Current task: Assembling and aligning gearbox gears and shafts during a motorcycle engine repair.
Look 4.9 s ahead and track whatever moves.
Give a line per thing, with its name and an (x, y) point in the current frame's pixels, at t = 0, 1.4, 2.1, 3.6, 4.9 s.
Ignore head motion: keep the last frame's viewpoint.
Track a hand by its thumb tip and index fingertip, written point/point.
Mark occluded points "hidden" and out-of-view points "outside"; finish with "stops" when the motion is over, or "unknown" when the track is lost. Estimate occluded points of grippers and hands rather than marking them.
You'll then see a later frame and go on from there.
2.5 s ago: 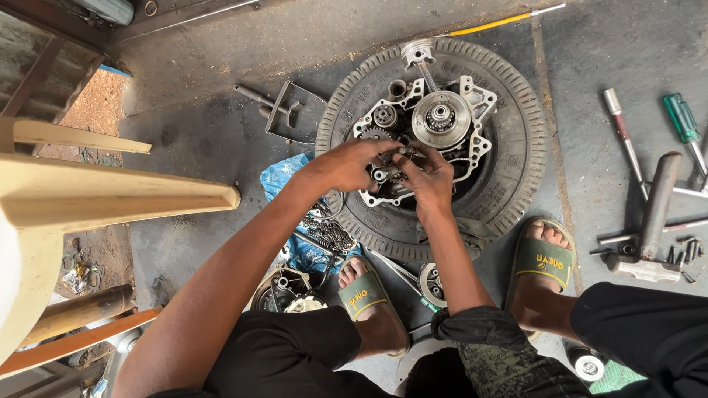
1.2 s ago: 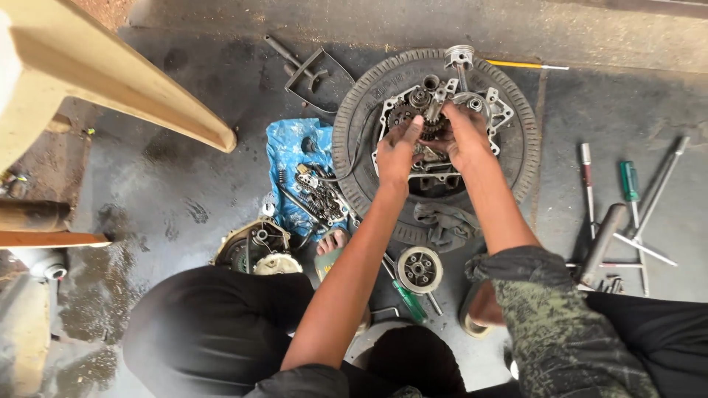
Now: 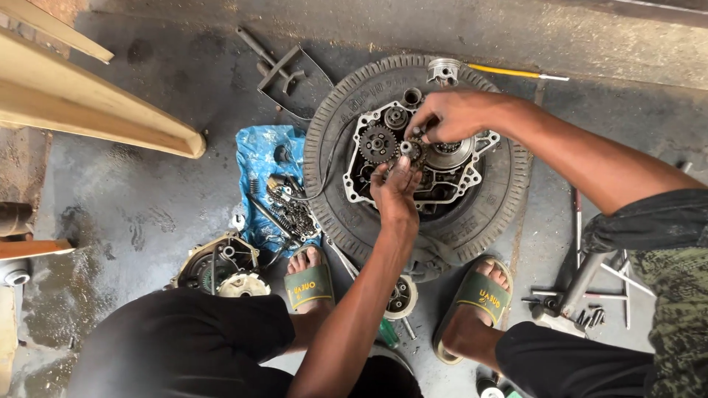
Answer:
splined transmission shaft with small gears: (409, 150) (400, 156) (402, 157) (416, 176) (416, 165)
left hand: (405, 162)/(384, 164) (397, 168)/(371, 172) (392, 164)/(375, 168) (403, 179)/(398, 181) (400, 169)/(392, 176)
right hand: (428, 145)/(406, 141) (416, 140)/(397, 141) (415, 143)/(401, 140) (415, 159)/(419, 151) (416, 149)/(409, 142)

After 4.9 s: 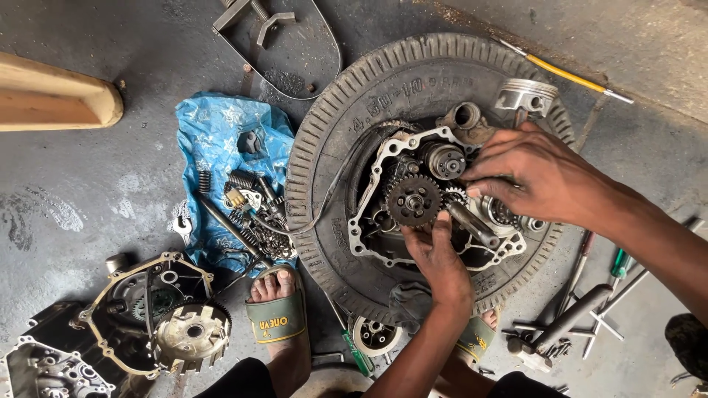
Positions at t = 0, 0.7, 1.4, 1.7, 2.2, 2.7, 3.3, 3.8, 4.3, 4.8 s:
splined transmission shaft with small gears: (465, 214) (455, 203) (430, 192) (427, 192) (427, 196) (432, 198) (441, 198) (449, 200) (453, 200) (456, 204)
round steel gear shift drum: (446, 163) (446, 163) (446, 163) (446, 163) (432, 143) (423, 142) (440, 147) (447, 144) stops
left hand: (441, 216)/(416, 203) (433, 211)/(407, 196) (407, 204)/(399, 196) (414, 200)/(404, 187) (412, 207)/(398, 199) (419, 203)/(403, 197) (428, 204)/(409, 193) (434, 202)/(414, 188) (439, 204)/(418, 193) (442, 206)/(417, 193)
right hand: (475, 200)/(464, 179) (469, 191)/(468, 177) (458, 167)/(451, 155) (458, 161)/(430, 119) (427, 164)/(423, 145) (416, 144)/(422, 127) (453, 155)/(458, 130) (469, 186)/(468, 175) (465, 182)/(469, 155) (475, 181)/(457, 122)

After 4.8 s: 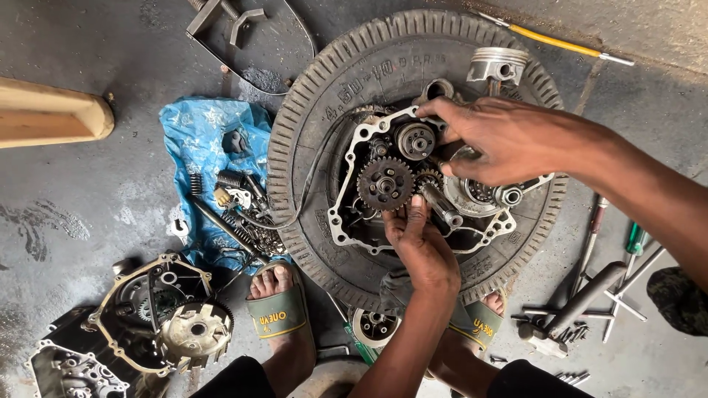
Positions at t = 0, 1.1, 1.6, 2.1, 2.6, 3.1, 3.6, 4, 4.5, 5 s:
splined transmission shaft with small gears: (434, 196) (394, 177) (395, 185) (414, 187) (420, 191) (419, 196) (420, 194) (432, 190) (446, 152) (465, 126)
left hand: (419, 199)/(396, 187) (385, 192)/(382, 180) (382, 201)/(386, 187) (412, 199)/(383, 185) (405, 197)/(393, 187) (420, 204)/(396, 192) (421, 207)/(394, 191) (423, 196)/(398, 182) (437, 179)/(412, 159) (465, 150)/(433, 115)
right hand: (451, 171)/(428, 109) (443, 117)/(411, 88) (441, 123)/(408, 95) (453, 157)/(418, 108) (446, 157)/(433, 114) (443, 164)/(442, 136) (442, 158)/(437, 133) (469, 193)/(435, 164) (514, 183)/(468, 155) (496, 160)/(476, 146)

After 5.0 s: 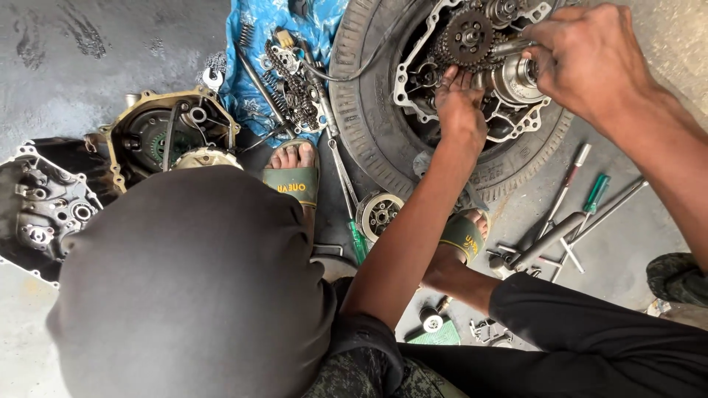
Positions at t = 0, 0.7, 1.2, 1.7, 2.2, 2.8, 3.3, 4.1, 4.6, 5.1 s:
splined transmission shaft with small gears: (500, 51) (509, 39) (498, 17) (499, 19) (494, 20) (500, 18) (500, 27) (487, 42) stops
left hand: (480, 93)/(456, 65) (496, 104)/(462, 60) (498, 101)/(467, 39) (500, 90)/(459, 41) (508, 92)/(466, 41) (497, 87)/(469, 44) (497, 85)/(458, 52) (487, 92)/(447, 66) (489, 93)/(447, 63) (487, 90)/(449, 59)
right hand: (541, 47)/(529, 32) (555, 31)/(554, 26) unknown

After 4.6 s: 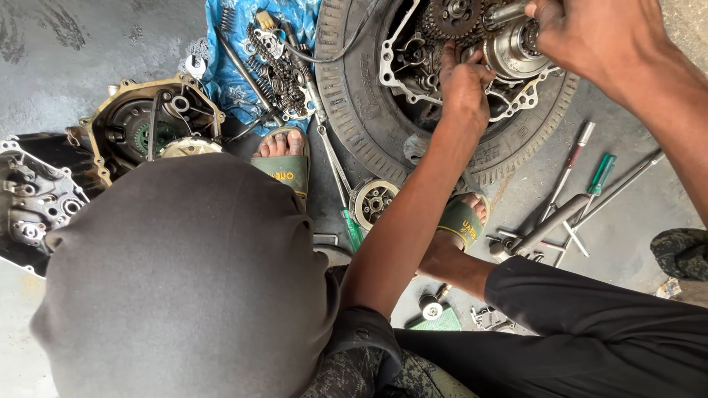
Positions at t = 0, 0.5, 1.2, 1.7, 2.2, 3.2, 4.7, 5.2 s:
splined transmission shaft with small gears: (496, 19) (497, 17) (501, 23) (500, 18) (498, 12) (494, 13) (501, 2) (501, 4)
right hand: (558, 28)/(545, 8) (554, 29)/(550, 8) (555, 29)/(558, 5) (538, 19)/(560, 9) (539, 19)/(552, 5) (537, 13)/(552, 13) outside (532, 3)/outside

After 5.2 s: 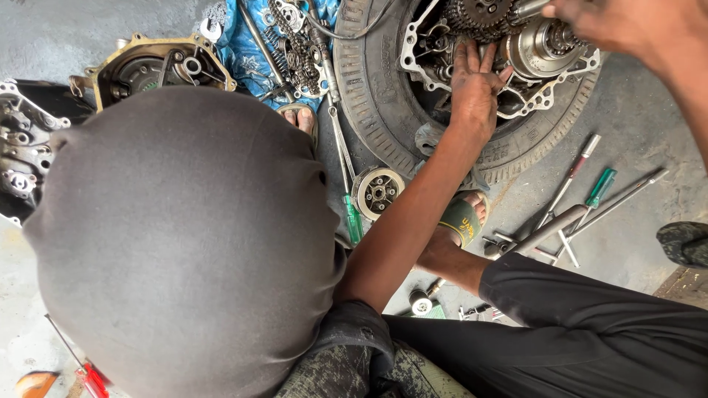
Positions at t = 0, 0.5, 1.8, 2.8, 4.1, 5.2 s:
splined transmission shaft with small gears: (520, 13) (521, 11) (516, 17) (507, 38) (499, 92) (510, 175)
left hand: (503, 86)/(459, 42) (502, 85)/(461, 39) (501, 83)/(455, 36) (496, 81)/(453, 50) (503, 78)/(452, 66) (533, 160)/(506, 139)
right hand: (550, 13)/(564, 5) (565, 1)/(583, 6) outside (531, 45)/(540, 18) (524, 107)/(523, 100) (578, 170)/(594, 150)

